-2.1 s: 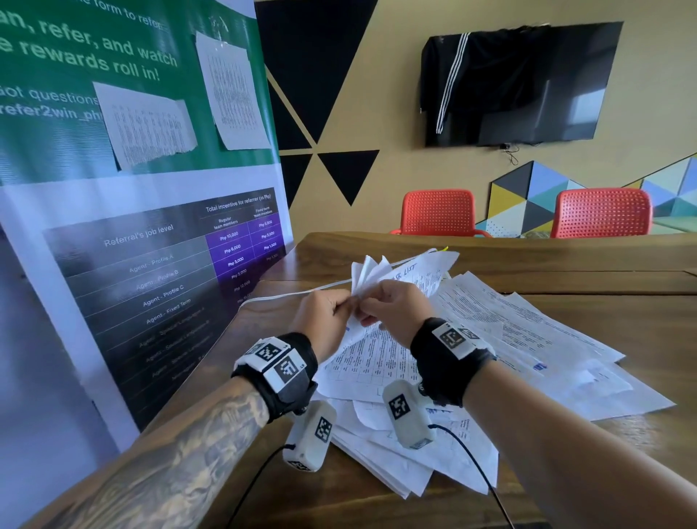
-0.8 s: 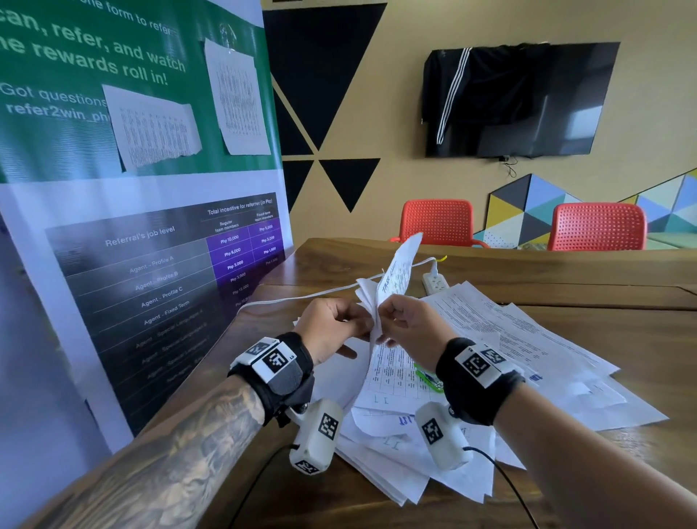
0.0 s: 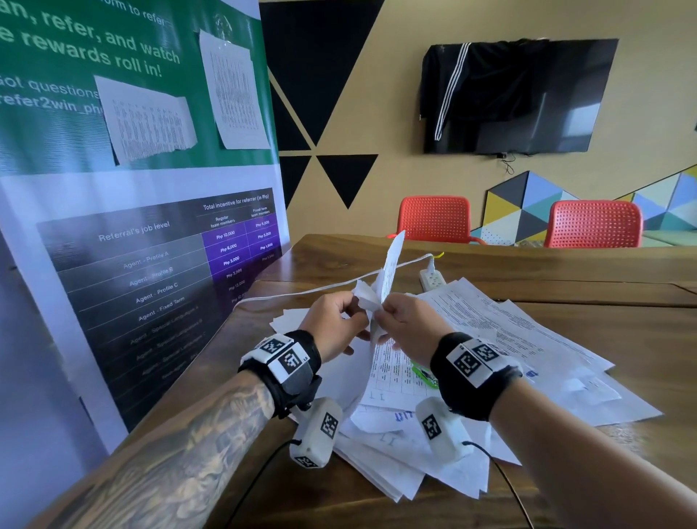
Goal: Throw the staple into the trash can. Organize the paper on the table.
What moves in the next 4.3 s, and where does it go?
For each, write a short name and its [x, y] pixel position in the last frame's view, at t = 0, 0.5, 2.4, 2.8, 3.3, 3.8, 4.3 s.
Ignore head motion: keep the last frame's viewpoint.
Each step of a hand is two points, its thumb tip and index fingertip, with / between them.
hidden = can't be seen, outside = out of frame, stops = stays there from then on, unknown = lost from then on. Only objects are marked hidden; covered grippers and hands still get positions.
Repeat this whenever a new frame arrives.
task list paper stack: [368, 308] [357, 346] hidden [322, 351] [356, 350] [348, 343] [347, 270]
left hand: [362, 313]/[366, 319] [362, 321]/[361, 334] unknown

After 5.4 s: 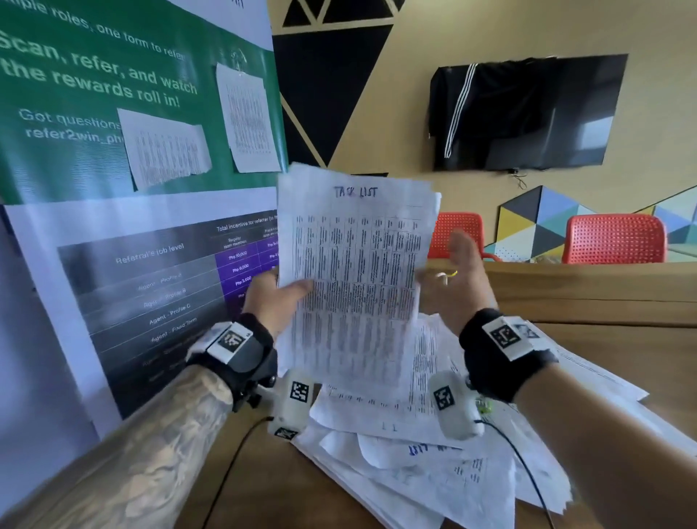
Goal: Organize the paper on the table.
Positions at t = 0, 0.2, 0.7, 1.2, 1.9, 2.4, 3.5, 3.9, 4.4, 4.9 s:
task list paper stack: [354, 278] [363, 267] [335, 285] [323, 317] [334, 298] [358, 271] [281, 264] [287, 259] [285, 253] [290, 244]
small green stapler: [481, 405] [481, 405] [481, 405] [481, 405] [481, 405] hidden [357, 325] [362, 336] [363, 341] [370, 349]
left hand: [312, 275]/[298, 272] [321, 256]/[322, 259] [261, 283]/[258, 283] [248, 326]/[250, 317] [248, 305]/[247, 302] [374, 309]/[381, 320] [317, 299]/[326, 318] [320, 300]/[325, 322] [321, 299]/[326, 311] [333, 298]/[329, 306]
right hand: [411, 266]/[450, 229] [423, 225]/[439, 187] [422, 268]/[419, 269] [412, 310]/[406, 304] [395, 336]/[391, 323] [386, 321]/[389, 330] [369, 329]/[362, 335] [367, 327]/[363, 343] [362, 330]/[356, 342] [366, 337]/[360, 348]

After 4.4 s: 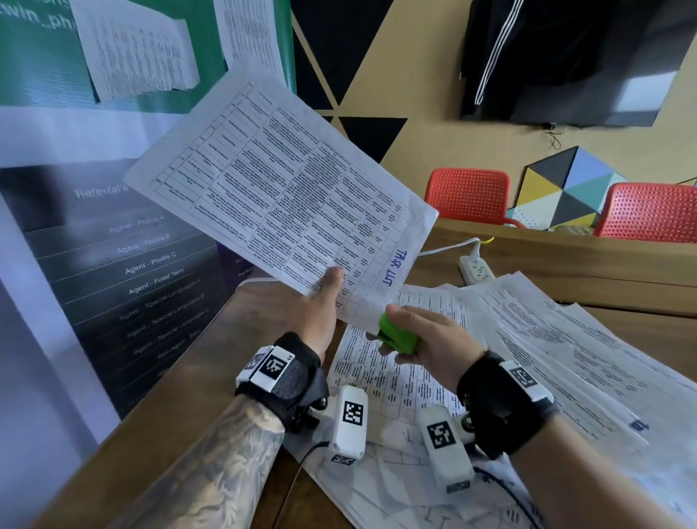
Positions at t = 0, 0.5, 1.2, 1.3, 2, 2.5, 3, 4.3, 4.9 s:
task list paper stack: [289, 196] [296, 183] [290, 170] [299, 169] [304, 173] [302, 242] [359, 237] [393, 308] [393, 308]
small green stapler: [399, 333] [403, 341] [411, 337] [411, 339] [417, 345] [444, 402] [427, 394] [427, 394] [431, 388]
left hand: [334, 262]/[337, 277] [351, 263]/[343, 271] [360, 263]/[357, 264] [366, 265]/[363, 265] [370, 267]/[375, 276] [347, 271]/[350, 284] [331, 271]/[339, 271] [466, 395]/[416, 391] [369, 346]/[336, 334]
right hand: [388, 308]/[375, 320] [391, 317]/[379, 327] [420, 264]/[386, 285] [418, 263]/[381, 300] [404, 270]/[389, 336] [414, 386]/[411, 367] [452, 295]/[443, 293] [478, 368]/[528, 380] [422, 423]/[417, 373]

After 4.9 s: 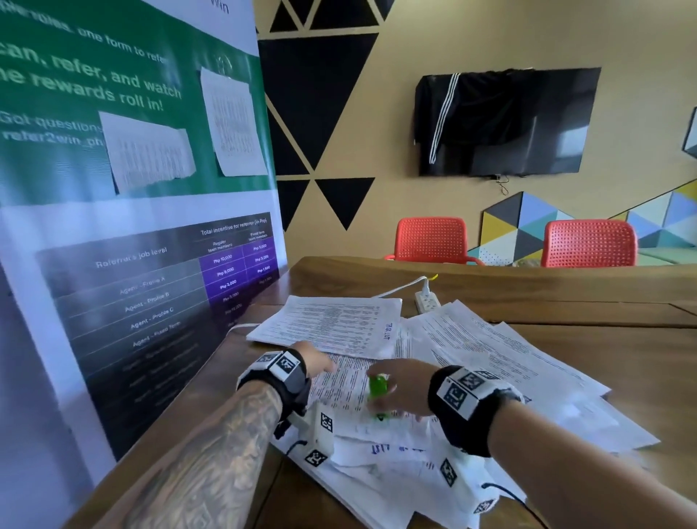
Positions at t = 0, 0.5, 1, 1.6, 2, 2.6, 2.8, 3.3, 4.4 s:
small green stapler: [379, 390] [404, 405] [402, 397] [450, 329] [484, 311] [414, 330] [434, 352] [498, 387] [427, 300]
inventory paper stack: [351, 384] [362, 387] [368, 373] [418, 383] [439, 369] [390, 384] [404, 392] [409, 407] [393, 360]
left hand: [334, 365]/[309, 359] [328, 381]/[311, 371] [335, 353]/[327, 355] [434, 350]/[426, 352] [363, 336]/[348, 358] [375, 260]/[376, 302] [371, 350]/[365, 354] [358, 391]/[348, 384] [345, 350]/[332, 355]
right hand: [366, 408]/[366, 378] [397, 400]/[396, 389] [399, 382]/[389, 383] [404, 293]/[422, 313] [448, 279]/[445, 282] [373, 294]/[373, 312] [398, 330]/[408, 340] [474, 375]/[494, 380] [398, 281]/[416, 301]

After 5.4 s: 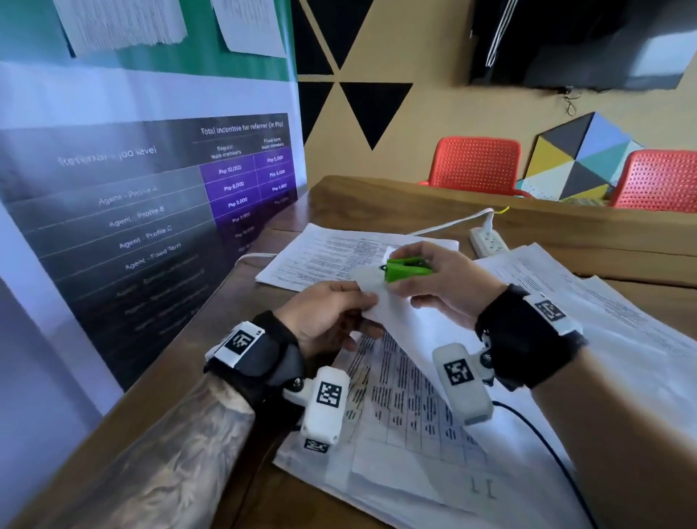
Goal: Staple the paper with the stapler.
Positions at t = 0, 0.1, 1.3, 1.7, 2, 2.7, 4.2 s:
small green stapler: [407, 269] [411, 274] [418, 294] [429, 282] [428, 280] [404, 283] [416, 290]
inventory paper stack: [463, 365] [472, 368] [479, 366] [484, 366] [488, 366] [452, 388] [458, 390]
left hand: [377, 303]/[378, 305] [375, 302]/[371, 307] [371, 298]/[373, 298] [388, 325]/[390, 299] [396, 320]/[403, 320] [373, 296]/[368, 309] [378, 292]/[384, 310]
right hand: [391, 291]/[392, 264] [393, 287]/[396, 270] [395, 304]/[400, 297] [407, 294]/[416, 293] [404, 294]/[411, 289] [392, 299]/[388, 284] [404, 297]/[397, 289]

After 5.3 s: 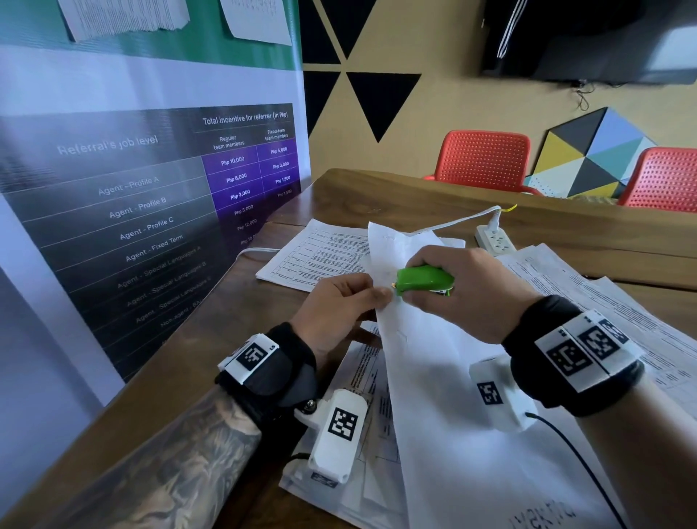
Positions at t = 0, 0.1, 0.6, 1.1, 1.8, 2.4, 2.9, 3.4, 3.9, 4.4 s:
small green stapler: [424, 280] [425, 280] [450, 244] [427, 284] [419, 284] [424, 282] [421, 282] [424, 279] [422, 280] [418, 287]
left hand: [388, 295]/[391, 307] [394, 302]/[398, 306] [393, 304]/[389, 312] [388, 289]/[393, 301] [384, 288]/[396, 293] [391, 285]/[402, 292] [391, 285]/[399, 289] [391, 281]/[402, 287] [386, 280]/[395, 287] [380, 283]/[388, 288]
right hand: [406, 294]/[412, 282] [405, 295]/[411, 282] [427, 255]/[432, 241] [417, 298]/[411, 283] [416, 299]/[401, 281] [417, 299]/[409, 282] [416, 298]/[403, 280] [418, 296]/[406, 279] [410, 284]/[397, 274] [410, 304]/[389, 275]

